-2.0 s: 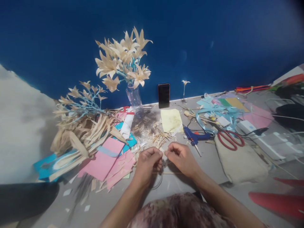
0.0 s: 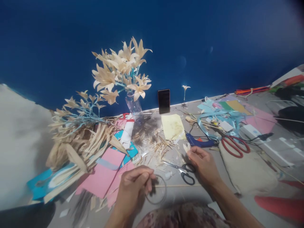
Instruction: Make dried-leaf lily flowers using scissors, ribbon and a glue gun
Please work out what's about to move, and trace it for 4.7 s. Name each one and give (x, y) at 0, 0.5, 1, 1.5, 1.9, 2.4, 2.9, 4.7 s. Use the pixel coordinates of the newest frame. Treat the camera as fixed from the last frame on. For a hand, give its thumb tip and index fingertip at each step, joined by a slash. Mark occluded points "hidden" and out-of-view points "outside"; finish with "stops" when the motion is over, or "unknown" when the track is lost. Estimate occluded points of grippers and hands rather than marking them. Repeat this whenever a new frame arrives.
small dried-leaf flower: (187, 149) (189, 149) (185, 152) (186, 149) (187, 149) (164, 160) (166, 161) (189, 155)
left hand: (150, 172)/(152, 174) (145, 185)/(144, 193) (142, 194)/(144, 200) (138, 179)/(140, 181) (154, 173)/(157, 172) (165, 163)/(162, 165) (167, 166)/(165, 168) (148, 163)/(149, 175)
right hand: (187, 151)/(190, 157) (189, 153)/(192, 158) (186, 155)/(189, 161) (186, 153)/(189, 158) (187, 154)/(189, 159) (170, 165)/(168, 168) (167, 161)/(170, 166) (189, 153)/(191, 158)

